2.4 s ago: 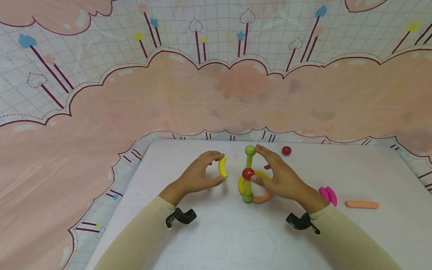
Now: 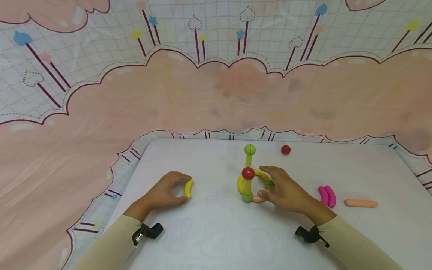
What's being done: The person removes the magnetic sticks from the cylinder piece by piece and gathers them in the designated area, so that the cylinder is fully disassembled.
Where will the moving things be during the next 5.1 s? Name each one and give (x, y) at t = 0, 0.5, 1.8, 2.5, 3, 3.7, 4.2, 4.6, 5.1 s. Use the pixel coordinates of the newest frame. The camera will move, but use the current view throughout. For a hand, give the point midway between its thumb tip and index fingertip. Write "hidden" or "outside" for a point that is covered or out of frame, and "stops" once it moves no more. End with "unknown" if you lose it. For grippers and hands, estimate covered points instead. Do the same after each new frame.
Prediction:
red magnetic ball: (248, 173) (248, 173) (248, 173) (248, 173) (250, 178) (251, 178) (253, 174) (257, 171) (268, 162)
left hand: (185, 189) (184, 190) (217, 183) (243, 186) (247, 186) stops
right hand: (254, 181) (254, 182) (248, 175) (244, 179) (245, 181) (245, 180) (247, 177) (250, 174) (262, 164)

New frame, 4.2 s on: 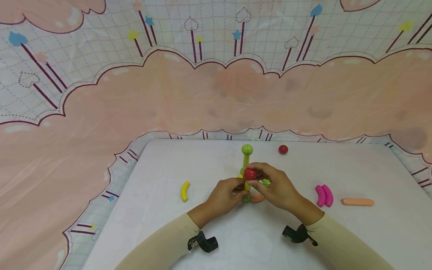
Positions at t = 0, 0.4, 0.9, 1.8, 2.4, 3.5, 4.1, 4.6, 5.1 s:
red magnetic ball: (250, 174) (254, 171) (265, 162) (284, 145) (293, 143) (293, 151) stops
left hand: (245, 189) (245, 189) (245, 189) (245, 190) (245, 190) (244, 191) (244, 191) (234, 172) (237, 159)
right hand: (244, 177) (248, 174) (259, 164) (278, 146) (289, 142) (289, 151) (290, 144) (274, 142) (249, 149)

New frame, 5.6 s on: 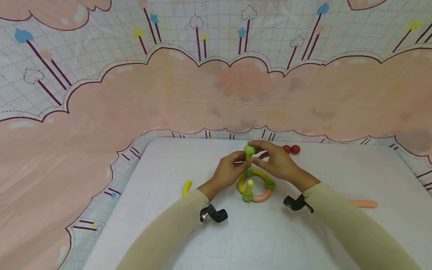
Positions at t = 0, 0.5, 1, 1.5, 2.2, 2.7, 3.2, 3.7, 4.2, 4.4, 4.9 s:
green magnetic ball: (250, 150) (251, 151) (253, 148) (263, 146) (290, 144) (306, 144) (307, 150) stops
left hand: (245, 159) (246, 160) (246, 160) (247, 161) (246, 161) (247, 161) (246, 161) (246, 160) (246, 160) (244, 160) (238, 177)
right hand: (245, 153) (246, 154) (248, 151) (258, 148) (285, 144) (301, 144) (304, 150) (301, 152) (293, 143) (283, 146) (259, 168)

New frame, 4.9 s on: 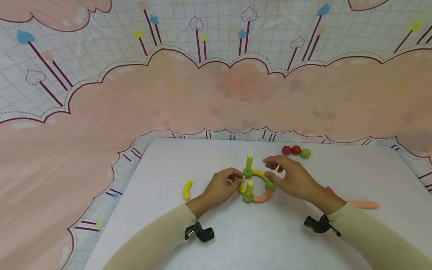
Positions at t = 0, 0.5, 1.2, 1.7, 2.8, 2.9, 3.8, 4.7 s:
yellow straight magnetic stick: (250, 188) (249, 188) (250, 186) (257, 180) (278, 185) (281, 185) (309, 186) (337, 187)
left hand: (238, 178) (243, 194) (246, 196) stops
right hand: (260, 169) (245, 187) (247, 183) (255, 179) (285, 186) (287, 186) (315, 187) (343, 187)

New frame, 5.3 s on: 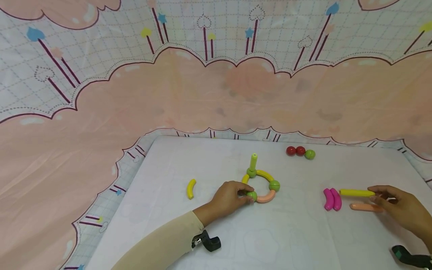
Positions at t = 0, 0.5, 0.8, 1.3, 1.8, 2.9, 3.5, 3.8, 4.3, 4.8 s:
yellow straight magnetic stick: (357, 193) (364, 195) (363, 196) stops
left hand: (249, 196) (249, 196) (249, 196) (249, 196) (249, 196) (241, 176) (245, 171) stops
right hand: (366, 192) (373, 195) (373, 196) (375, 196) (358, 186) (304, 173) (281, 165) (270, 162) (258, 158) (249, 158)

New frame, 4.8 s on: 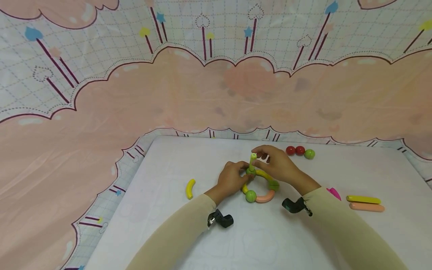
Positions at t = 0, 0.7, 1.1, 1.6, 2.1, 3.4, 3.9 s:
light green straight magnetic stick: (252, 161) (255, 162) (260, 156) (268, 159) (276, 162) (304, 171) (318, 175)
right hand: (248, 158) (251, 158) (257, 150) (272, 159) (281, 165) (309, 171) (322, 176)

